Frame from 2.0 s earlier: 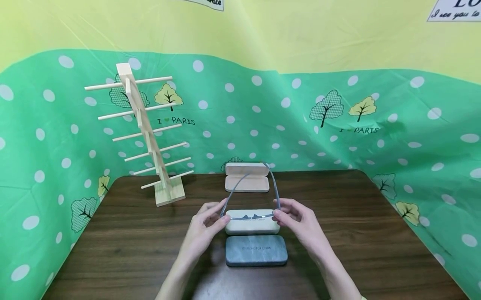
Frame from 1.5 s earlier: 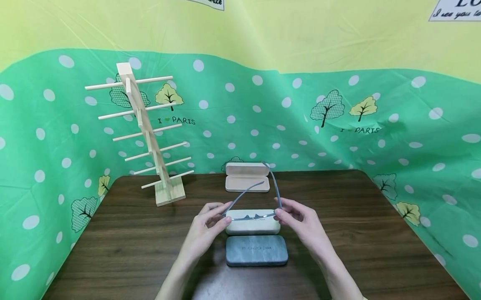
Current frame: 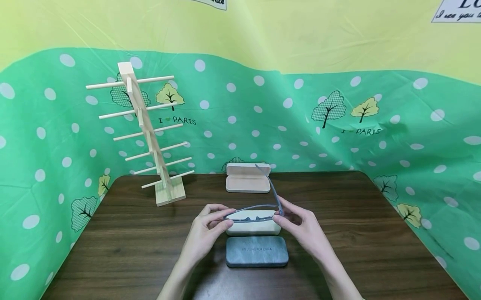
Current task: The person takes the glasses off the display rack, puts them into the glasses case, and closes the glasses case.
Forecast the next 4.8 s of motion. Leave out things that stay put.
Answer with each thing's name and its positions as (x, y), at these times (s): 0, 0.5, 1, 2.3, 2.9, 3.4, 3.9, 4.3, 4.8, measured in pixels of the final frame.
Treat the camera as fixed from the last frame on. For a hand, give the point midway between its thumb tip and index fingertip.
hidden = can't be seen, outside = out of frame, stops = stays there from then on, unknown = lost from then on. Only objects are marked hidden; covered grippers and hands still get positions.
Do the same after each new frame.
blue-framed glasses: (253, 219) (252, 220) (252, 221) (252, 220) (254, 217) (253, 198) (250, 183) (248, 180) (248, 179)
left hand: (241, 217) (241, 217) (240, 217) (235, 215) (236, 212) (239, 195) (237, 180) stops
right hand: (283, 208) (280, 213) (278, 216) (281, 220) (283, 218) (282, 198) (277, 182) (274, 179) (274, 179)

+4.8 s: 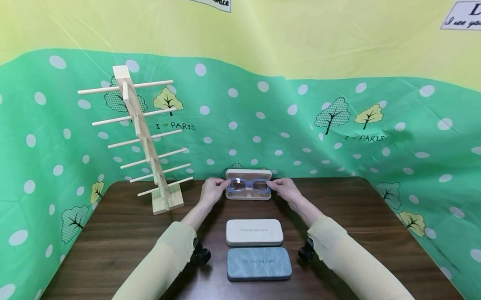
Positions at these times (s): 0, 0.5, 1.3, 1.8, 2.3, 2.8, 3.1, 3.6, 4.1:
left hand: (237, 183) (236, 185) (237, 185) (236, 184) (235, 181) (235, 170) (236, 171) (239, 175) (236, 177)
right hand: (275, 185) (275, 188) (275, 187) (275, 187) (276, 185) (279, 175) (276, 174) (273, 175) (272, 177)

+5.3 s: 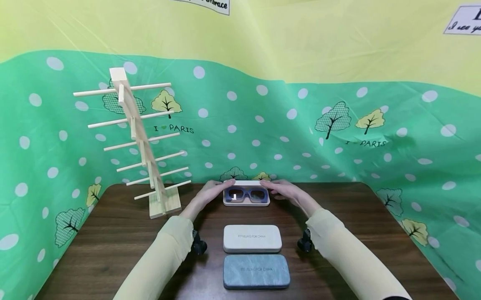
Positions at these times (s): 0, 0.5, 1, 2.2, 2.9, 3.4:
right hand: (271, 183) (273, 185) (272, 186) (271, 189) (271, 192) (271, 197)

